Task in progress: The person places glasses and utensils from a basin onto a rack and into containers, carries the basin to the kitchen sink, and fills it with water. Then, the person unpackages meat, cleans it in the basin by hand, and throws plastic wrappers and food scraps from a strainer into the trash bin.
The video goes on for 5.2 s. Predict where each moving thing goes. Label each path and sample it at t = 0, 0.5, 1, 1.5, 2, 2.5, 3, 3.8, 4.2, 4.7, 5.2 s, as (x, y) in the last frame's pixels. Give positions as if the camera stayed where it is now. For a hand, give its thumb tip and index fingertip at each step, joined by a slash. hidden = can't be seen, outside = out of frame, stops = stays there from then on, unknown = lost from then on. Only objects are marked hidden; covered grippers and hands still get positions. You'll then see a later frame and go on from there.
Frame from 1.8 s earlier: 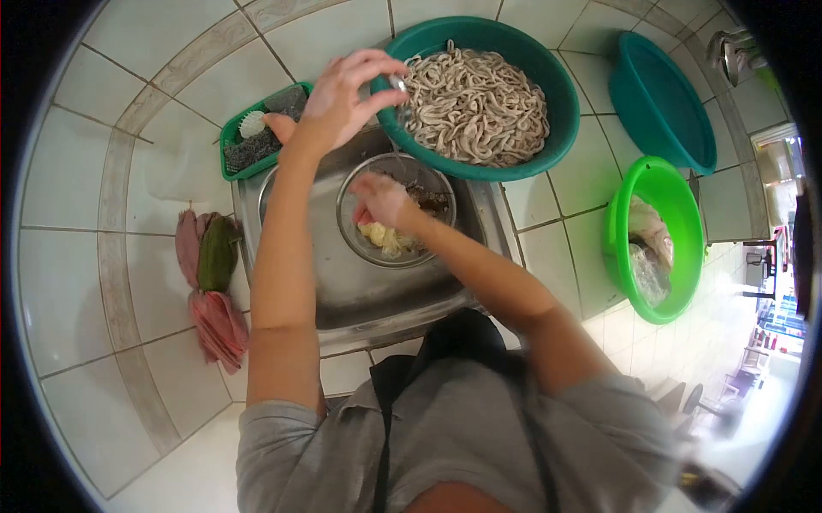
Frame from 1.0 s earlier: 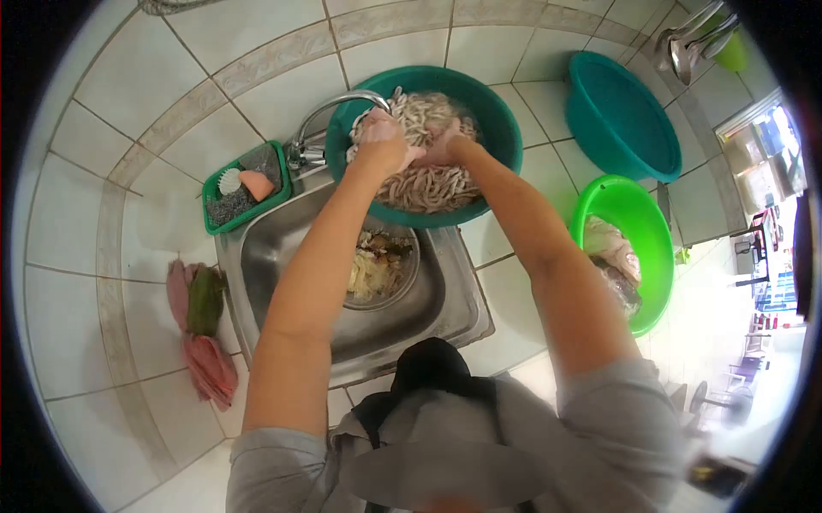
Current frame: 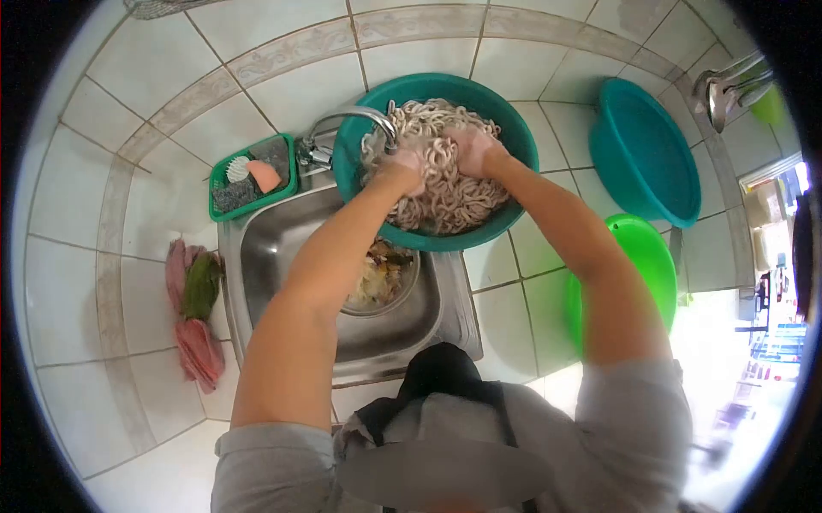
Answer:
teal plastic basin with meat: (435, 162) (435, 162) (459, 167) (460, 167) (451, 170) (458, 193) (459, 207) (449, 218) (447, 218) (441, 222) (438, 221)
pile of raw intestines: (437, 167) (456, 166) (459, 178) (463, 174) (451, 190) (451, 190) (454, 217) (463, 216) (461, 215) (463, 215) hidden
left hand: (409, 183)/(418, 149) (416, 208)/(419, 171) (396, 201)/(368, 181) (393, 200)/(367, 179) (381, 193)/(354, 171) (390, 214)/(350, 187) (473, 229)/(397, 177) (474, 234)/(434, 176) stops
right hand: (452, 173)/(441, 133) (429, 182)/(420, 133) (414, 186)/(409, 137) (414, 203)/(405, 161) (478, 144)/(476, 113) (532, 161)/(533, 132) (539, 184)/(543, 137) (519, 193)/(506, 124) (506, 187)/(492, 115) (483, 182)/(468, 111) (461, 178)/(447, 107)

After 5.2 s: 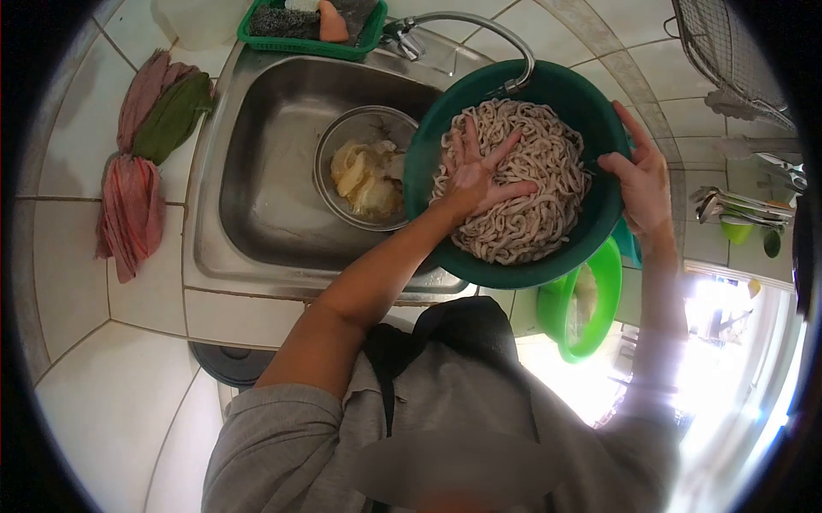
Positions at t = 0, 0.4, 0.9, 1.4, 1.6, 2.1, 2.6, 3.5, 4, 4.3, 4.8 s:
teal plastic basin with meat: (516, 174) (516, 174) (517, 169) (511, 169) (518, 146) (533, 130) stops
pile of raw intestines: hidden hidden hidden (504, 174) (508, 147) (528, 122) stops
round metal mesh strainer: (367, 168) (367, 168) (367, 168) (367, 168) (367, 168) (367, 168) (373, 166) (372, 157) (374, 156) stops
right hand: (607, 159)/(609, 109) (605, 156)/(606, 106) (602, 148)/(604, 98) (605, 157)/(608, 123) (594, 160)/(601, 143) (591, 148)/(605, 136) (363, 211)/(368, 200) (382, 209)/(385, 202) stops

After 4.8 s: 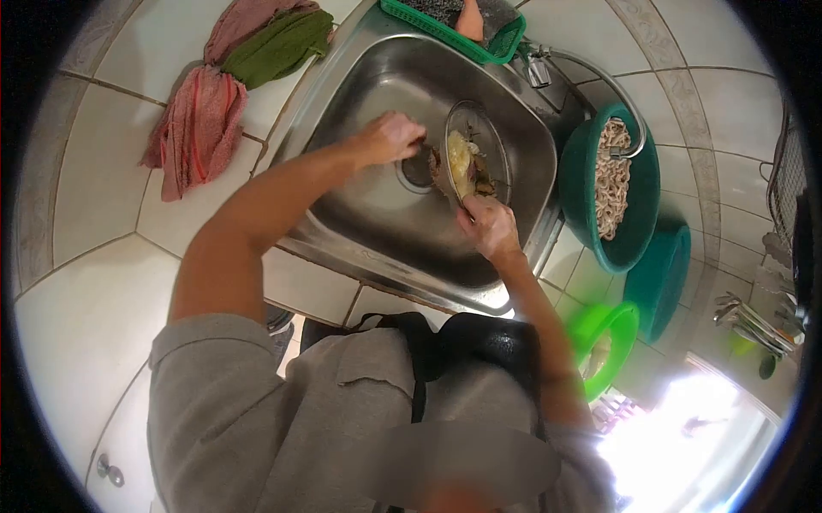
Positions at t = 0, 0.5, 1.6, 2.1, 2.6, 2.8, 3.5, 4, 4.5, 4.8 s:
round metal mesh strainer: (474, 158) (472, 162) (477, 159) (477, 157) (475, 159) (474, 166) (481, 161) (461, 175) (452, 180) (466, 176)
left hand: (416, 152)/(420, 142) (493, 152)/(501, 136) (426, 173)/(436, 166) (431, 173)/(442, 167) (415, 121)/(419, 113) (473, 113)/(481, 108) (414, 119)/(421, 112) (470, 163)/(463, 159) (402, 151)/(404, 126) (403, 160)/(409, 131)
right hand: (463, 211)/(468, 208) (460, 212)/(469, 210) (463, 211)/(469, 209) (461, 214)/(467, 208) (461, 214)/(465, 208) (459, 215)/(466, 211) (458, 219)/(463, 210) (444, 240)/(439, 229) (464, 231)/(472, 230) (478, 229)/(475, 217)

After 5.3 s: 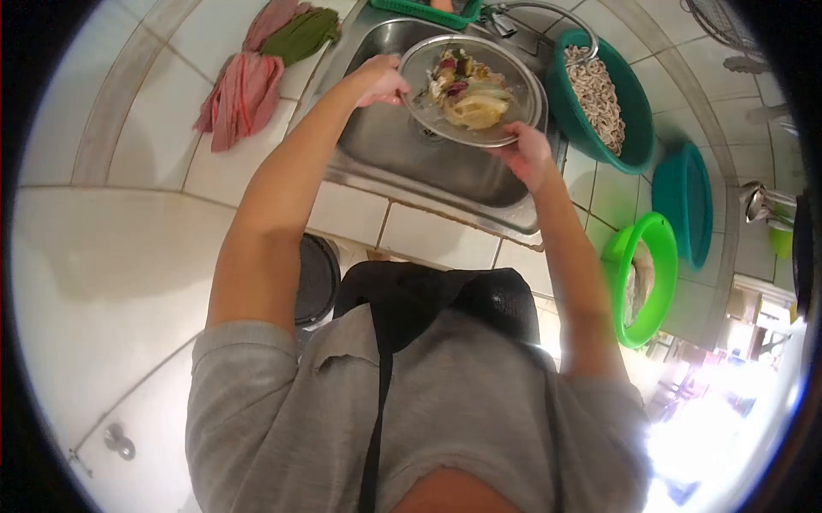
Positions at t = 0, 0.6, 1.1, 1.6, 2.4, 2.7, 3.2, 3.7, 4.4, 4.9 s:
round metal mesh strainer: (469, 90) (469, 98) (465, 99) (468, 107) (456, 108) (451, 107) (449, 107) (449, 110) (457, 109) (455, 103)
round black trash bin lid: (312, 280) (312, 280) (289, 274) (290, 273) (271, 291) (265, 306) (279, 372) (271, 402) stops
left hand: (411, 87)/(410, 76) (255, 229)/(240, 225) (315, 316)/(318, 315) (314, 312)/(318, 309) (281, 322)/(283, 314) (276, 344)/(278, 335) (297, 414)/(296, 403) (292, 434)/(290, 427) (290, 442)/(288, 438) (290, 439)/(288, 436)
right hand: (505, 127)/(497, 125) (516, 121)/(509, 117) (512, 121)/(500, 117) (509, 130)/(495, 122) (500, 127)/(485, 117) (493, 124)/(478, 113) (495, 120)/(477, 115) (499, 118)/(480, 110) (500, 115)/(481, 110) (502, 109)/(482, 105)

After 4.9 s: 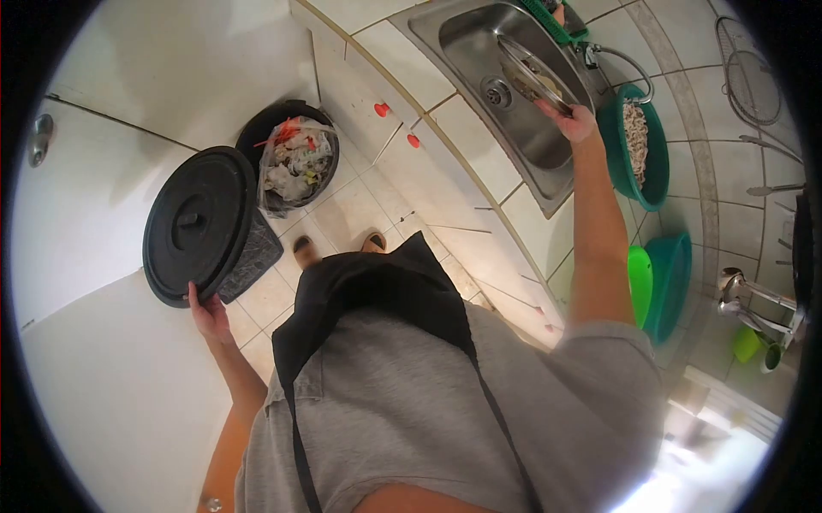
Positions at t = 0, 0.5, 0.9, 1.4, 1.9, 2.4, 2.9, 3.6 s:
round metal mesh strainer: (534, 76) (538, 72) (540, 70) (546, 68) (547, 74) (557, 74) stops
round black trash bin lid: (199, 226) (209, 223) (216, 219) (218, 217) stops
left hand: (190, 285)/(190, 281) (196, 280)/(196, 275) (200, 276)/(201, 269) (200, 273)/(200, 265) (200, 271)/(202, 262) stops
right hand: (567, 97)/(552, 89) (571, 92)/(557, 86) (575, 89)/(561, 84) (584, 92)/(572, 86) (581, 99)/(572, 92) (591, 95)/(582, 89) (600, 94)/(589, 89) (602, 96)/(589, 88)

